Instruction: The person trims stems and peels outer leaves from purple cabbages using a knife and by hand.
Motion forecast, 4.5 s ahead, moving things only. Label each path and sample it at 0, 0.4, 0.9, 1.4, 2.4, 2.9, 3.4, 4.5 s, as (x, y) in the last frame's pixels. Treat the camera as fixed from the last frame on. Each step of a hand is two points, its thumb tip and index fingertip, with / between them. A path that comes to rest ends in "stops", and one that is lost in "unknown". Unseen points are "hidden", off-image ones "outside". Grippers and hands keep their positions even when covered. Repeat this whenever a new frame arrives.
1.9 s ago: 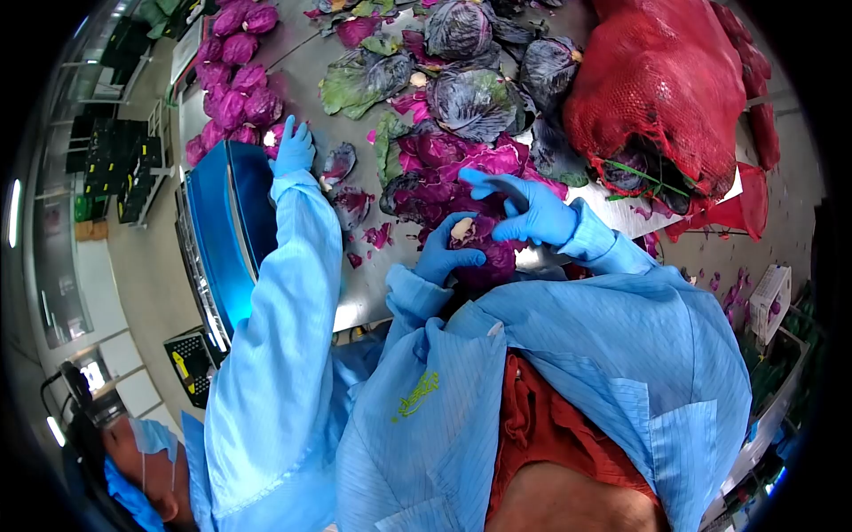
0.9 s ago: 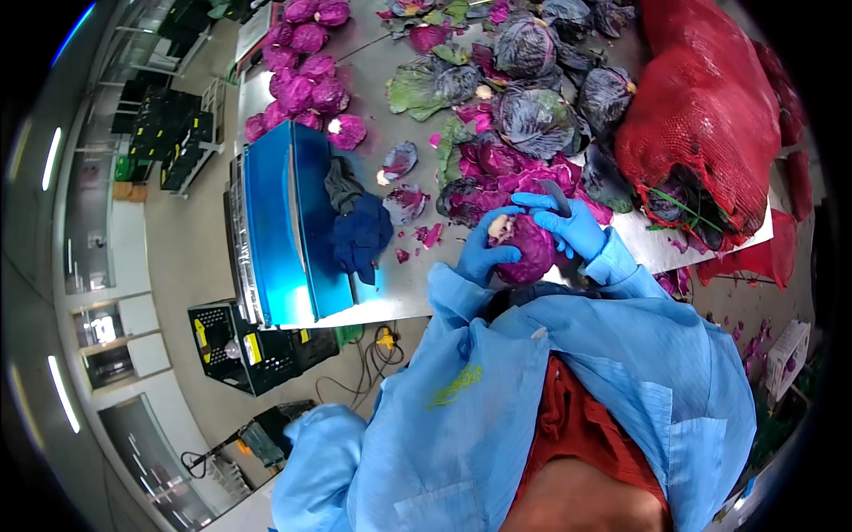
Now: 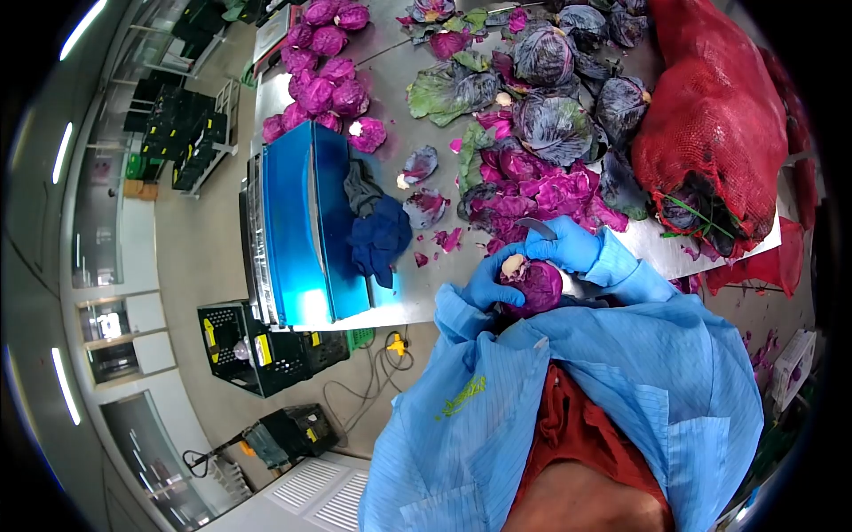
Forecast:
purple cabbage head: (532, 285) (523, 290) (474, 252) (493, 220) (497, 224) (475, 226) (478, 226) (488, 244)
curved knife with wooden handle: (546, 233) (523, 237) (544, 226) (540, 240) (543, 242) (538, 243) (543, 242) (536, 244)
left hand: (520, 304)/(529, 247) (508, 309)/(526, 258) (445, 253)/(465, 229) (467, 255)/(461, 210) (474, 247)/(472, 212) (433, 222)/(475, 200) (441, 223)/(467, 199) (502, 277)/(464, 214)
right hand: (526, 250)/(527, 254) (510, 253)/(515, 259) (518, 233)/(513, 222) (526, 204)/(525, 234) (524, 211)/(525, 230) (514, 212)/(510, 236) (527, 225)/(513, 223) (514, 255)/(499, 211)

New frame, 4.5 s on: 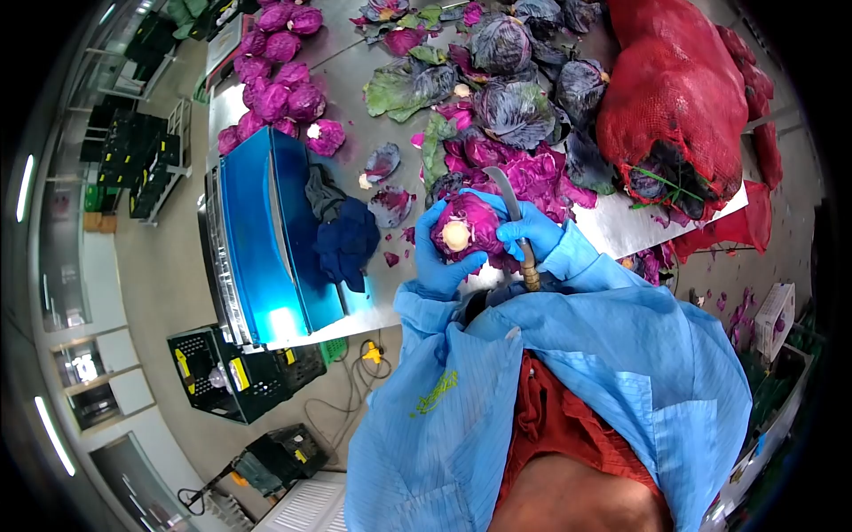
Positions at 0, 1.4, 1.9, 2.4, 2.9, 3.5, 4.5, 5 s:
purple cabbage head: (467, 229) (432, 235) (444, 241) (446, 236) (450, 236) (452, 234) (452, 238) (453, 244)
curved knife with wooden handle: (516, 223) (478, 225) (465, 244) (467, 244) (471, 243) (475, 237) (462, 216) (481, 206)
left hand: (486, 261)/(438, 202) (424, 238)/(404, 229) (458, 247)/(418, 233) (460, 241)/(418, 216) (464, 240)/(428, 216) (465, 235)/(425, 217) (463, 241)/(428, 223) (464, 253)/(425, 230)
right hand: (497, 235)/(474, 195) (483, 235)/(481, 243) (468, 250)/(471, 252) (469, 250)/(473, 247) (476, 246)/(483, 247) (483, 245)/(486, 238) (448, 232)/(454, 209) (469, 211)/(472, 212)

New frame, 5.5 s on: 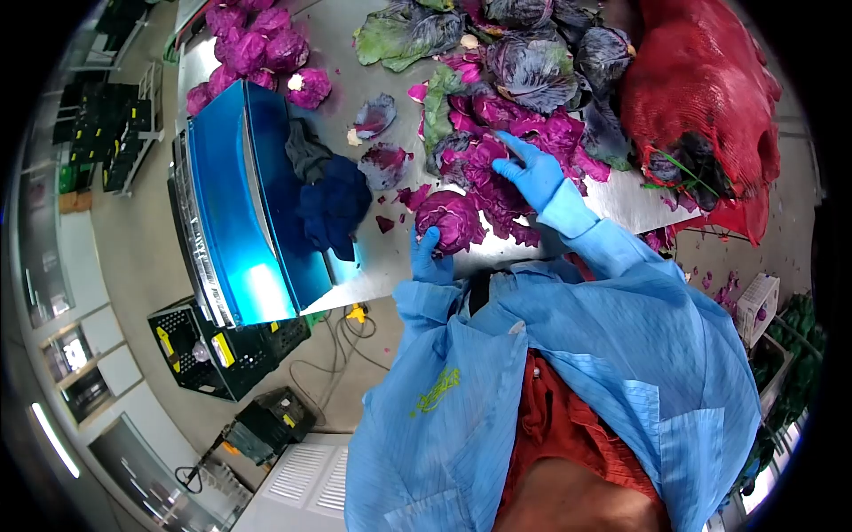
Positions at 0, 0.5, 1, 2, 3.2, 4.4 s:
purple cabbage head: (447, 221) (461, 218) (460, 206) (487, 234) (495, 245) (493, 227)
curved knife with wooden handle: (516, 161) (494, 203) (519, 165) (525, 193) (609, 200) (522, 210)
left hand: (433, 231)/(428, 207) (467, 236)/(433, 200) (450, 221)/(433, 186) (485, 272)/(459, 190) (492, 279)/(488, 213) (511, 250)/(487, 198)
right hand: (502, 156)/(507, 137) (481, 214)/(480, 182) (506, 172)/(498, 185) (503, 215)/(476, 178) (577, 224)/(566, 215) (514, 231)/(512, 219)

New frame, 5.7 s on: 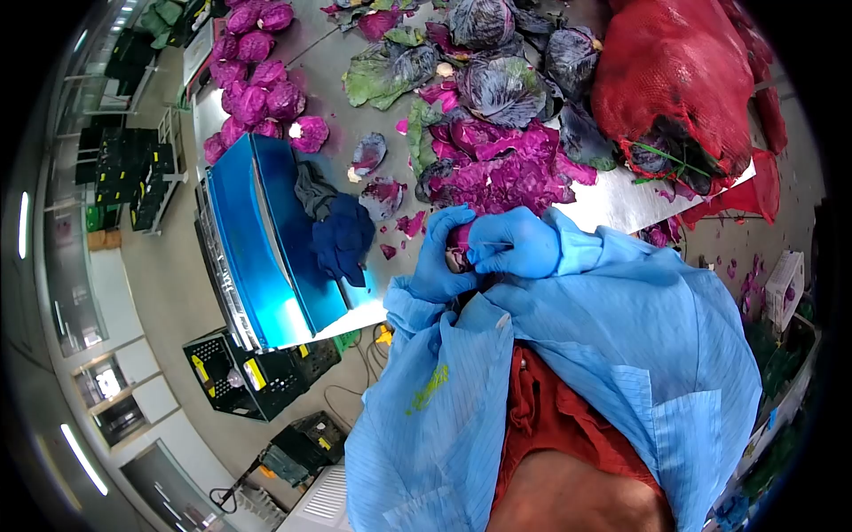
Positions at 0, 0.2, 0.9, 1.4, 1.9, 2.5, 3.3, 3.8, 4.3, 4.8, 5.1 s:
purple cabbage head: (463, 245) (465, 242) (448, 223) (443, 226) (450, 229) (451, 231) (437, 229) (452, 234) (457, 231) (445, 225) (451, 235)
curved knife with wooden handle: (495, 250) (502, 207) (504, 199) (475, 220) (481, 203) (486, 269) (540, 189) (495, 236) (524, 221) (518, 184) (493, 213)
left hand: (481, 272)/(468, 218) (476, 270)/(461, 218) (443, 236)/(424, 200) (412, 224)/(435, 201) (420, 226)/(443, 207) (416, 223)/(444, 204) (393, 222)/(432, 202) (414, 225)/(451, 210) (421, 219)/(457, 203) (400, 217)/(442, 196) (410, 221)/(449, 203)
right hand: (483, 265)/(479, 248) (477, 231)/(477, 217) (482, 218)/(470, 184) (468, 242)/(437, 202) (469, 245)/(473, 226) (475, 270)/(473, 258) (514, 211)/(505, 170) (476, 248)/(455, 232) (495, 250)/(478, 244) (496, 207)/(477, 150) (470, 233)/(453, 217)

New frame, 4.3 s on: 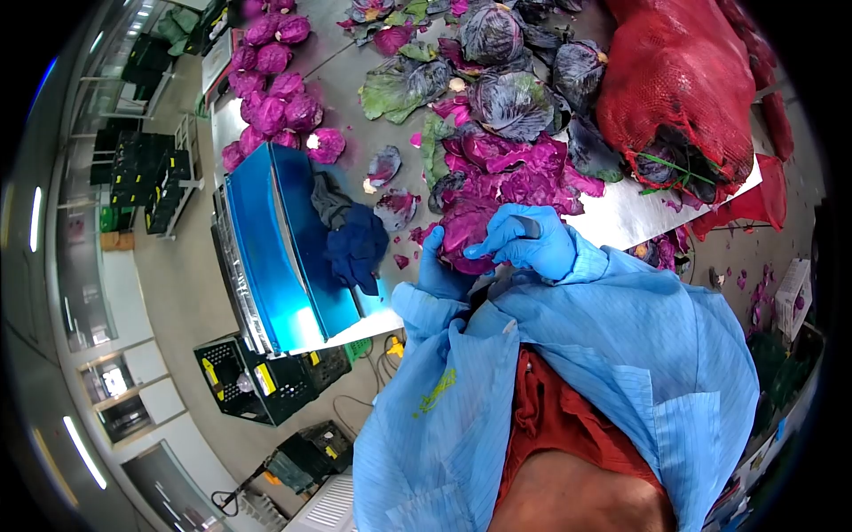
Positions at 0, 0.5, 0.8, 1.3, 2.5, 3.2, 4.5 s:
purple cabbage head: (467, 239) (456, 234) (462, 243) (470, 241) (462, 241) (469, 241) (474, 256)
curved knife with wooden handle: (530, 229) (525, 194) (501, 221) (527, 206) (498, 246) (485, 235) (496, 221)
left hand: (433, 227)/(468, 213) (413, 225)/(454, 206) (422, 230)/(460, 213) (430, 228)/(466, 214) (429, 230)/(467, 214) (437, 227)/(465, 218) (458, 256)/(466, 225)
right hand: (503, 257)/(486, 250) (504, 216)/(486, 161) (480, 240)/(463, 225) (498, 229)/(492, 220) (490, 238)/(467, 214) (477, 254)/(447, 208) (475, 230)/(469, 219)

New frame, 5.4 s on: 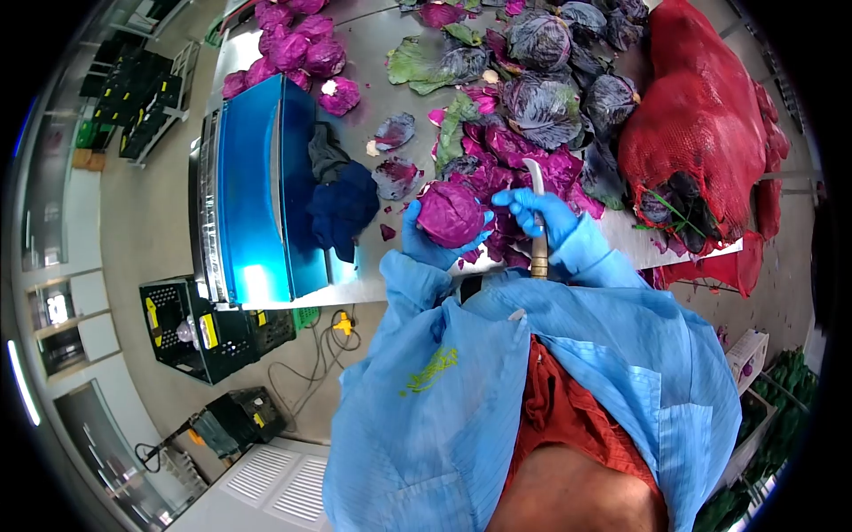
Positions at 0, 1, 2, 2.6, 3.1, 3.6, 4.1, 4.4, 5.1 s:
purple cabbage head: (450, 214) (467, 230) (449, 227) (464, 223) (465, 227) (469, 231) (473, 236) (477, 243) (452, 224)
curved knife with wooden handle: (538, 213) (485, 234) (546, 178) (499, 184) (482, 216) (491, 209) (476, 219) (487, 223) (487, 223)
left hand: (413, 201)/(460, 189) (486, 249)/(444, 202) (470, 247)/(427, 196) (479, 244)/(438, 195) (487, 245)/(449, 196) (490, 253)/(449, 192) (491, 254)/(453, 195) (494, 259)/(457, 202) (480, 243)/(430, 191)
right hand: (519, 198)/(502, 200) (506, 240)/(491, 196) (536, 176)/(528, 158) (484, 200)/(480, 180) (477, 210)/(475, 202) (474, 228)/(460, 204) (475, 243)/(472, 217) (481, 241)/(471, 226) (482, 241)/(464, 205)

